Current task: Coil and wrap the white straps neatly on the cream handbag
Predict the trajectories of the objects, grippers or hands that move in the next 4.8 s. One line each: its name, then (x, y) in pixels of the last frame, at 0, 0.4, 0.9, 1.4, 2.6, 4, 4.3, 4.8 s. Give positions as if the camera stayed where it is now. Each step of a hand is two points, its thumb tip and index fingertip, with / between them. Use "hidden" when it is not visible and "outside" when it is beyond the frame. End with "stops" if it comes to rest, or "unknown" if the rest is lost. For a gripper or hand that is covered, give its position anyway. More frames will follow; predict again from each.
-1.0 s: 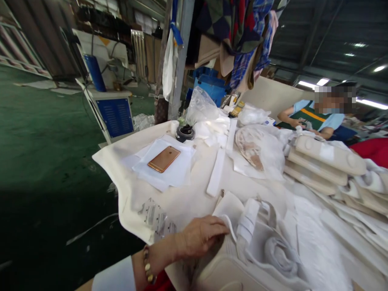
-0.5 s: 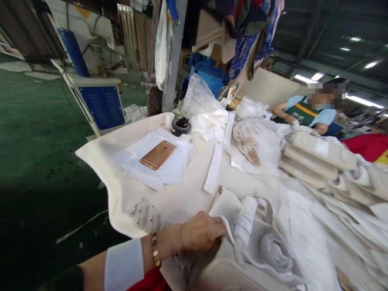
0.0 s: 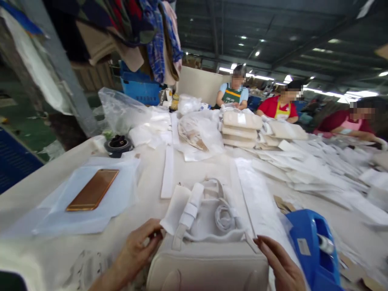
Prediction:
cream handbag with white straps: (207, 255) (212, 248) (217, 248) (212, 262) (207, 265) (217, 261) (212, 262) (203, 260)
left hand: (160, 232)/(166, 231) (168, 223)/(172, 223) (175, 227)/(181, 218) (217, 247)/(214, 257) (238, 263)/(217, 253) outside/(216, 263) (177, 264)/(178, 211) (173, 280)/(176, 222)
right hand: (261, 245)/(255, 239) (246, 232)/(240, 233) (250, 241)/(241, 241) (246, 251)/(235, 251) (257, 263)/(243, 250) (253, 250)/(236, 240) (258, 270)/(247, 242) unknown

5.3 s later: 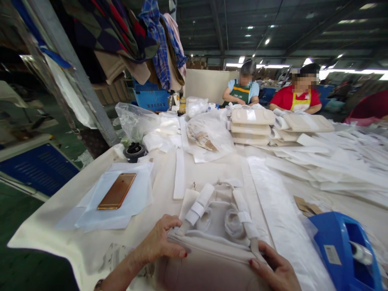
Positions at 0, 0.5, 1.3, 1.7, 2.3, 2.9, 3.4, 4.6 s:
left hand: (188, 258)/(182, 239) (186, 246)/(192, 234) (193, 232)/(197, 221) (195, 234)/(194, 223) (196, 206)/(189, 212) (195, 206)/(189, 201) (222, 214)/(225, 203) (220, 204)/(225, 198)
right hand: (250, 256)/(246, 253) (244, 246)/(238, 245) (242, 236)/(235, 231) (239, 234)/(235, 232) (241, 236)/(239, 233) (235, 249)/(232, 236) (224, 246)/(216, 234) (222, 244)/(217, 230)

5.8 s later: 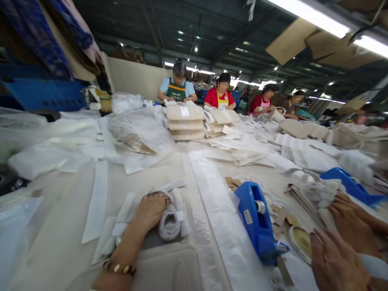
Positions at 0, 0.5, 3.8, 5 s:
cream handbag with white straps: (152, 263) (150, 262) (150, 280) (150, 280)
white paper wrapping strip: (174, 185) (174, 185) (174, 185) (161, 194)
left hand: (161, 199)/(164, 205) (164, 202)/(166, 206) (168, 202)/(170, 206) (152, 188)/(151, 174)
right hand: (305, 238)/(303, 229) (197, 227)/(194, 214) (176, 218)/(173, 204) (158, 213)/(160, 208)

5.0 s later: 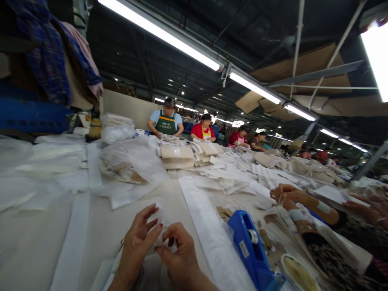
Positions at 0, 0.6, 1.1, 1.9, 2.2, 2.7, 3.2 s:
white paper wrapping strip: (158, 229) (147, 261) (147, 268) (153, 290) outside stops
left hand: (159, 220)/(154, 205) (130, 213)/(143, 212) (131, 212)/(144, 214) (142, 211)/(152, 214) outside outside outside
right hand: (162, 250)/(165, 244) outside/(143, 265) outside outside outside outside outside

